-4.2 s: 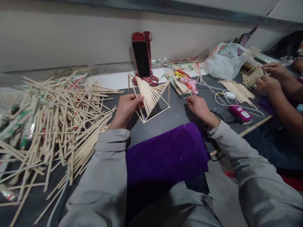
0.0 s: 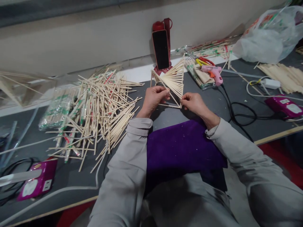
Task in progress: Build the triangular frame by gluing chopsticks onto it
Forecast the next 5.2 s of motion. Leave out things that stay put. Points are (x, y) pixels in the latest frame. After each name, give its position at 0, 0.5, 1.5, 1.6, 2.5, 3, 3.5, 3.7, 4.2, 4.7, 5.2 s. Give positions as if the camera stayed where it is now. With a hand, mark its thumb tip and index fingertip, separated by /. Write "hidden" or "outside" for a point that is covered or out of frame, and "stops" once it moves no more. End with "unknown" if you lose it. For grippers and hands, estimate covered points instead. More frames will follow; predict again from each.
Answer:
triangular chopstick frame: (170, 83) (172, 83) (165, 97) (165, 99) (167, 101) (169, 99) (167, 96) (167, 95) stops
left hand: (169, 92)/(169, 93) (158, 93)/(157, 91) (142, 96)/(143, 96) (142, 98)/(144, 99) (147, 102)/(149, 102) stops
right hand: (182, 102)/(181, 103) (185, 101)/(184, 101) (172, 118)/(174, 119) (172, 118)/(174, 119) (160, 85)/(160, 79) (178, 58)/(177, 60) (227, 77)/(225, 76) (203, 104)/(201, 104) (205, 103)/(203, 103) (223, 112)/(213, 109) (228, 106)/(225, 106)

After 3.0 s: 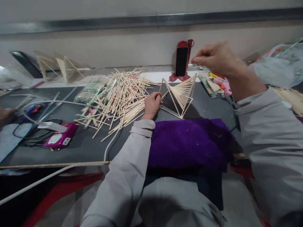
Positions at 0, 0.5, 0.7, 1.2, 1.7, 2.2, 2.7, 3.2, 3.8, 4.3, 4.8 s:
right hand: (193, 61)/(192, 63) (232, 81)/(231, 80) (210, 107)/(208, 108) (212, 107)/(210, 108) (228, 119)/(219, 115) (234, 112)/(231, 112) (224, 132)/(224, 134) (210, 126)/(211, 127) (189, 130)/(188, 129) (184, 119)/(183, 121) (175, 115)/(174, 117)

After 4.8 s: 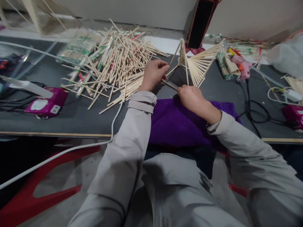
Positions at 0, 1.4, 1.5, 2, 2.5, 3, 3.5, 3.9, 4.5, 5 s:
left hand: (168, 69)/(170, 69) (162, 65)/(164, 63) (162, 63)/(164, 63) (164, 60)/(162, 62) (168, 58)/(169, 59) (205, 117)/(206, 115) (201, 114)/(201, 113) stops
right hand: (183, 94)/(180, 96) (173, 86)/(169, 88) (176, 85)/(172, 87) (236, 94)/(239, 96) (225, 123)/(222, 122) (232, 123)/(231, 124) (219, 134)/(217, 135) (249, 131)/(247, 134) (260, 122)/(258, 124) (214, 136)/(209, 134)

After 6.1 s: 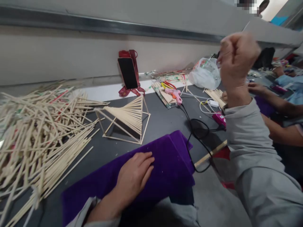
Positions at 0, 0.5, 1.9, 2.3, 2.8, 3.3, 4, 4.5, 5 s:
triangular chopstick frame: (127, 119) (127, 119) (130, 119) (128, 119) (131, 113) (135, 113) (138, 116) (137, 120) (138, 120)
left hand: (151, 166)/(155, 161) (148, 164)/(154, 161) (107, 133)/(110, 130) (105, 130)/(107, 129) (107, 133)/(110, 130) (117, 136)/(120, 132) (116, 134)/(118, 126) (114, 128)/(115, 122) (115, 124)/(117, 117)
right hand: (226, 44)/(219, 50) (213, 52)/(210, 55) (141, 140)/(143, 144) (141, 141)/(142, 143) (145, 133)/(146, 135) (151, 127)/(150, 128) (149, 133)/(150, 137) (141, 144)/(141, 145) (141, 144)/(142, 145)

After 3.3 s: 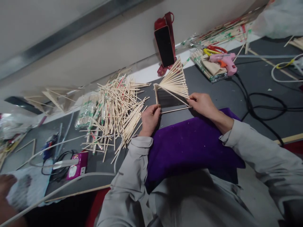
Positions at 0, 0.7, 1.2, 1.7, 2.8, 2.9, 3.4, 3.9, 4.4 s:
triangular chopstick frame: (172, 88) (175, 89) (175, 94) (176, 94) (177, 91) (177, 91) (176, 92) (167, 93) (167, 91)
left hand: (159, 109)/(161, 106) (158, 107)/(158, 100) (155, 102)/(156, 97) (156, 99)/(157, 93) (179, 116)/(176, 110) (179, 117)/(177, 111) (174, 112)/(174, 111) (160, 110)/(161, 109) (160, 109)/(160, 107)
right hand: (189, 101)/(188, 103) (188, 107)/(189, 111) (180, 116)/(180, 118) (180, 117)/(181, 117) (180, 113)/(179, 117) (180, 114)/(179, 117) (191, 100)/(189, 106) (194, 101)/(191, 108) (193, 95)/(189, 94)

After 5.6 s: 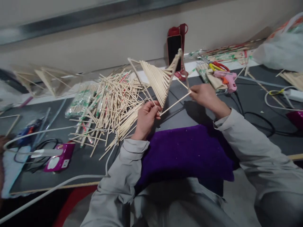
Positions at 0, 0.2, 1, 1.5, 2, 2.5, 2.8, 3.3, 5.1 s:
triangular chopstick frame: (161, 83) (166, 92) (174, 98) (174, 99) (170, 101) stops
left hand: (160, 108)/(160, 106) (166, 114)/(166, 112) (178, 120)/(177, 118) (176, 118)/(177, 117) (165, 177)/(172, 168) (154, 176)/(159, 165) (149, 173)/(161, 164) (147, 175)/(157, 166) (157, 137)/(159, 136)
right hand: (191, 92)/(192, 95) (197, 83)/(195, 84) (189, 94)/(189, 96) (194, 89)/(193, 90) (163, 123)/(159, 124) (173, 110)/(171, 115) (125, 133)/(132, 138) (115, 152)/(118, 158) (143, 157)/(138, 157)

